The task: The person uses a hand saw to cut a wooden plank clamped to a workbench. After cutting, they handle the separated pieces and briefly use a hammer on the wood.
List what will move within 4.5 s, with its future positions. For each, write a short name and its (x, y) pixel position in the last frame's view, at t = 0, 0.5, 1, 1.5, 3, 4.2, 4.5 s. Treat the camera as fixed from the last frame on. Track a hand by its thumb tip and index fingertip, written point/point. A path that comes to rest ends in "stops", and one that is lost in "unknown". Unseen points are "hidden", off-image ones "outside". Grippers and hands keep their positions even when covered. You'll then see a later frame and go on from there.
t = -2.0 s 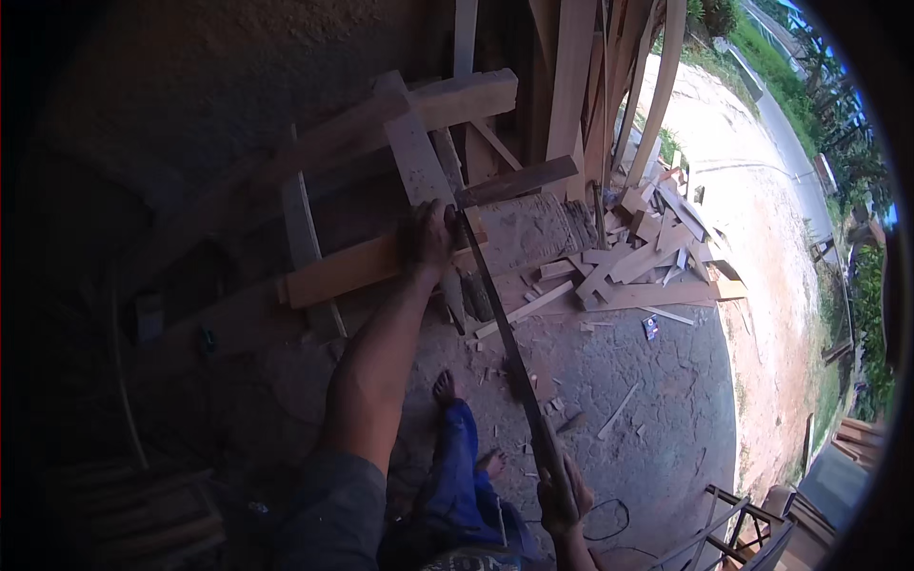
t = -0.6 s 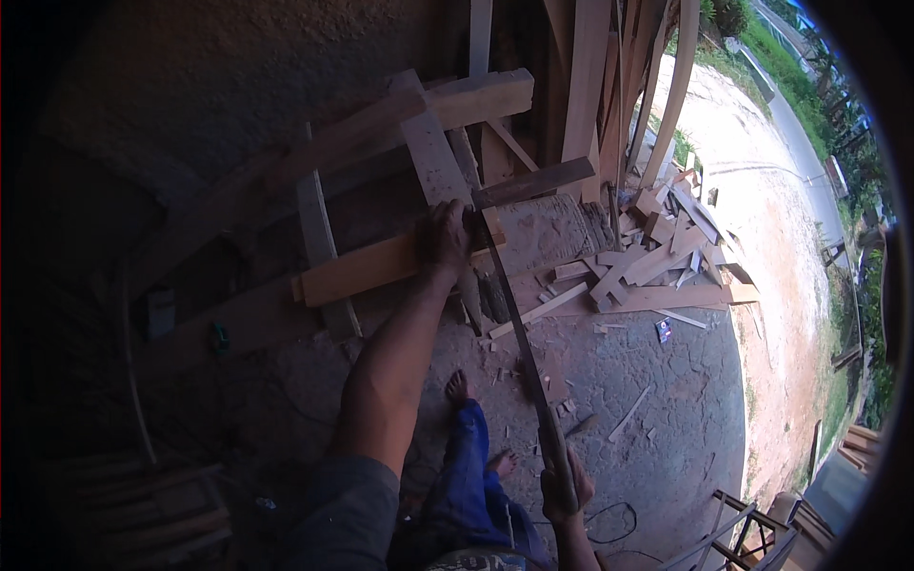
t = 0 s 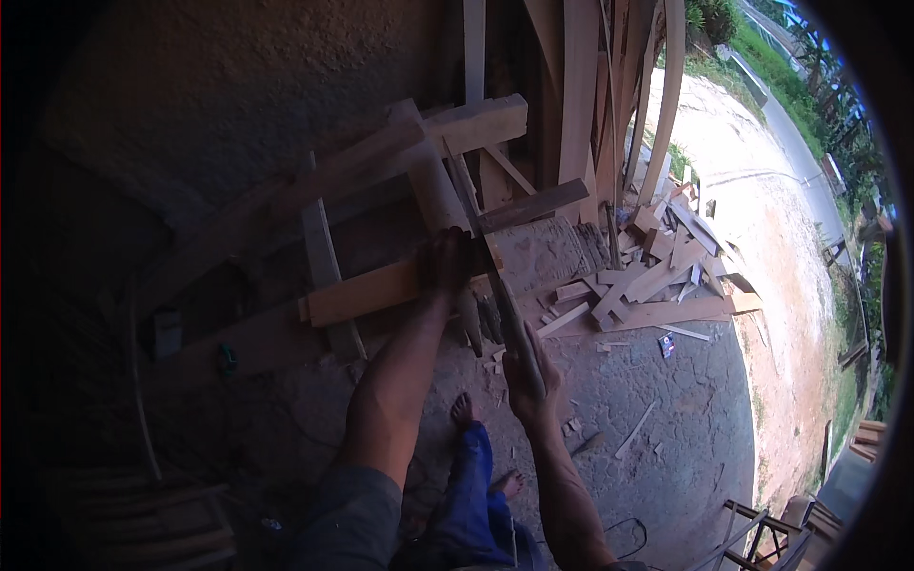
hand saw: (496, 283) (496, 284) (496, 298) (500, 297) (512, 330) (539, 367) (555, 299)
left hand: (461, 235)/(458, 238) (462, 238)/(458, 240) (457, 238)/(455, 237) (458, 241)/(455, 241) (441, 279)/(443, 244) (442, 276)/(438, 248) (443, 266)/(432, 240)
right hand: (506, 364)/(524, 330) (511, 369)/(531, 338) (512, 380)/(529, 349) (519, 383)/(537, 349) (534, 419)/(552, 378) (557, 482)/(583, 444) (571, 453)/(608, 418)

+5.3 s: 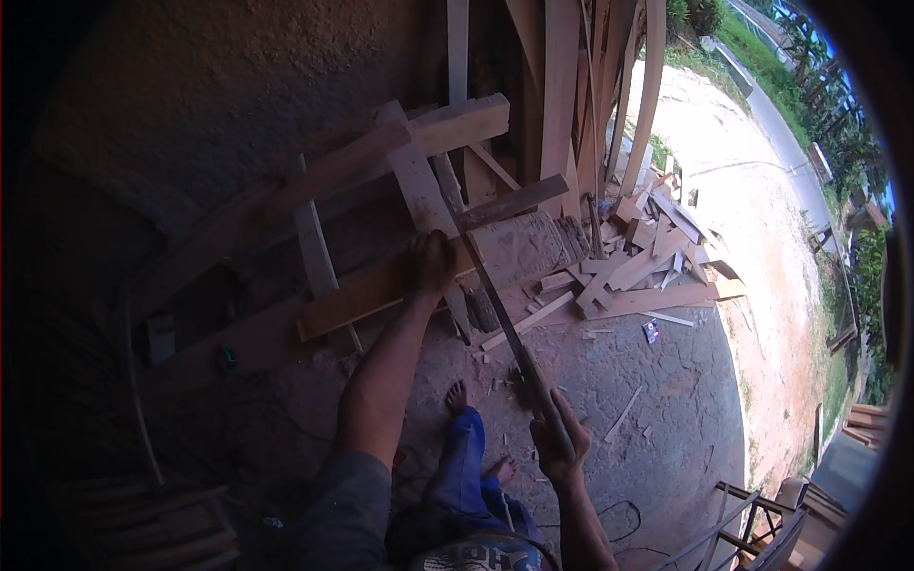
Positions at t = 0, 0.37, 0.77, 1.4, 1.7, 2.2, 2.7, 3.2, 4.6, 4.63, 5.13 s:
hand saw: (511, 335) (508, 332) (505, 330) (514, 348) (509, 339) (510, 351) (520, 369) (521, 376) (501, 321) (491, 290) (480, 276)
right hand: (532, 423)/(554, 390) (530, 426)/(549, 393) (531, 427)/(550, 393) (534, 438)/(555, 404) (529, 417)/(549, 382) (537, 442)/(556, 408) (544, 466)/(565, 437) (543, 467)/(563, 438) (525, 429)/(538, 404) (519, 409)/(531, 384) (508, 381)/(522, 350)

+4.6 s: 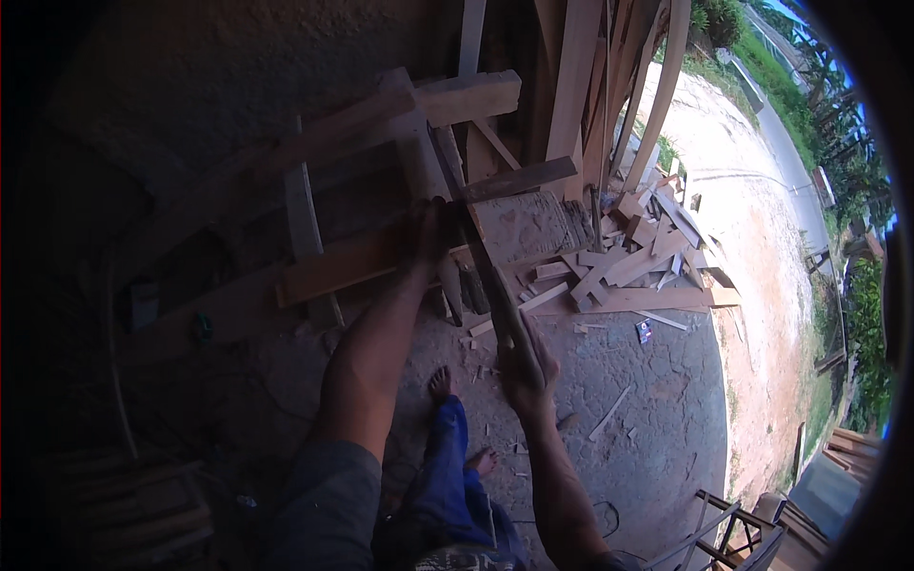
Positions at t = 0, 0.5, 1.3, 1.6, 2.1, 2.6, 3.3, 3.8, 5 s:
hand saw: (484, 267) (473, 252) (489, 293) (497, 344) (494, 334) (483, 314) (468, 274) (481, 303) (474, 283)
left hand: (443, 210)/(440, 210) (438, 210)/(435, 211) (438, 208)/(435, 209) (428, 208)/(428, 207) (429, 205)/(429, 204) (431, 201)/(433, 202) (428, 202)/(427, 205) (423, 202)/(424, 202) (434, 207)/(423, 213)
right hand: (508, 400)/(522, 373) (497, 368)/(514, 335) (503, 394)/(523, 362) (509, 432)/(530, 403) (508, 429)/(529, 400) (500, 408)/(521, 378) (491, 380)/(509, 348) (501, 399)/(520, 369) (495, 384)/(512, 349)

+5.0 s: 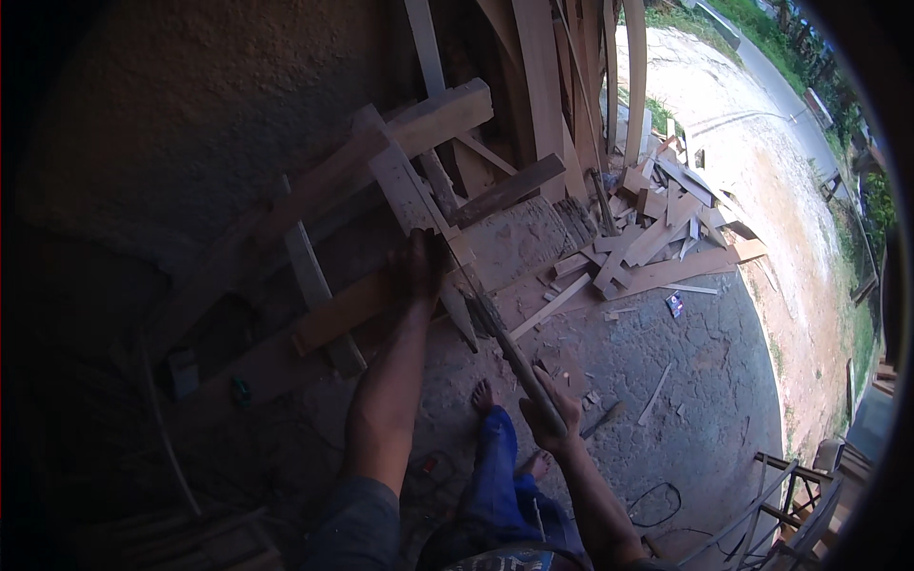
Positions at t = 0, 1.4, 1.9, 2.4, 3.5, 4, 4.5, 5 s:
hand saw: (486, 308) (584, 275) (573, 292) (573, 262) (497, 290) (566, 246) (655, 154) (609, 142)
short curved wooden plank: (381, 294) (382, 291) (382, 293) (387, 297) (390, 315) (399, 317) stops
left hand: (436, 237)/(429, 244) (433, 229)/(425, 227) (462, 224)/(453, 234) (427, 297)/(409, 263) (433, 288)/(447, 265) (437, 295)/(435, 257) (467, 299)/(457, 250) (469, 302)/(460, 255)
right hand: (522, 402)/(533, 367) (579, 384)/(619, 341) (587, 387)/(611, 356) (607, 356)/(618, 316) (550, 397)/(560, 352) (661, 450)/(666, 346) (595, 248)/(578, 253) (527, 257)/(526, 250)

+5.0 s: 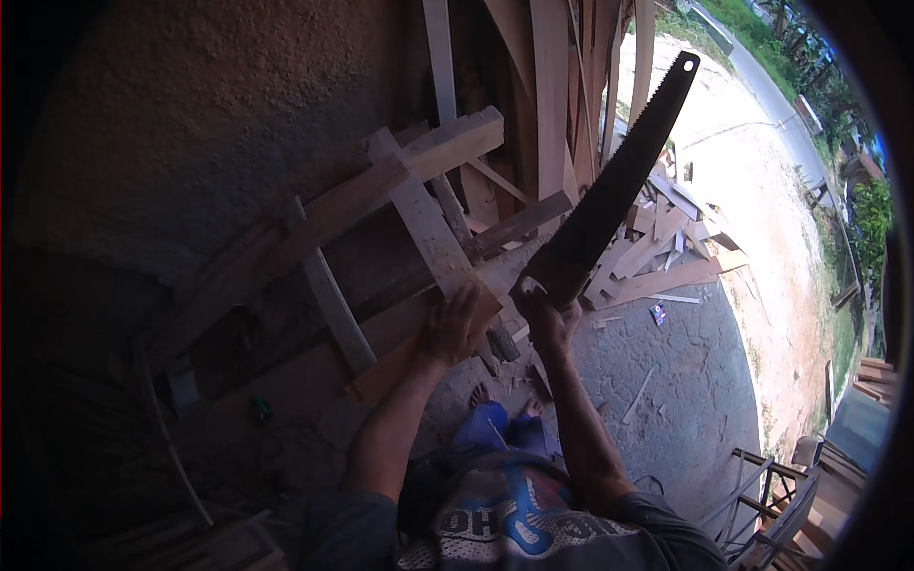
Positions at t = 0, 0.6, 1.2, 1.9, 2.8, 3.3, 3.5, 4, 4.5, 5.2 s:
hand saw: (615, 193) (614, 284) (605, 251) (620, 297) (539, 352) (526, 342) (525, 346) (533, 373) (529, 374) (548, 393)
short curved wooden plank: (424, 347) (380, 380) (292, 400) (279, 400) stops
short reddish wooden plank: (336, 210) (336, 210) (336, 210) (368, 230) (408, 325) (405, 323) (406, 325) (402, 322) (397, 326) (405, 330)
left hand: (481, 329)/(474, 289) (416, 375)/(387, 342) (306, 381)/(280, 365) (370, 260)/(353, 226) (480, 296)/(457, 257) (467, 271)/(459, 268) (463, 265)/(459, 266) stops
right hand: (537, 294)/(535, 288) (594, 360)/(592, 358) (580, 340)/(581, 344) (584, 408)/(644, 360) (566, 433)/(583, 403) (561, 430)/(574, 403) (558, 433)/(575, 405) (555, 434)/(572, 406) (555, 433)/(570, 404) (575, 461)/(591, 435)

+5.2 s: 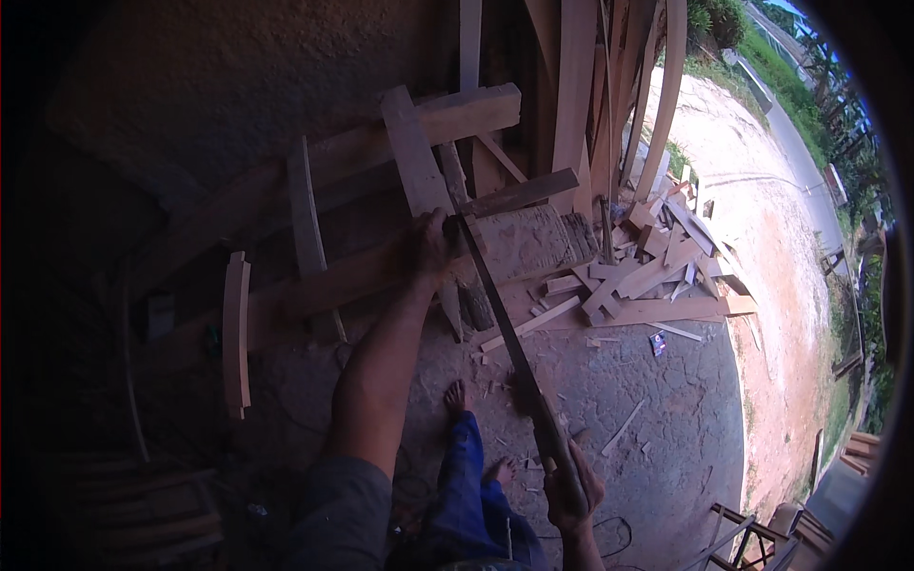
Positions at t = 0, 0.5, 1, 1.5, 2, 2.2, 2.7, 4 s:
hand saw: (523, 368) (525, 371) (515, 355) (509, 324) (495, 281) (509, 348) (515, 369) (506, 330)
right hand: (542, 462)/(566, 430) (543, 458)/(563, 426) (538, 450)/(558, 417) (529, 431)/(550, 397) (514, 381)/(533, 346) (526, 431)/(544, 401) (530, 459)/(550, 431) (516, 411)/(535, 379)

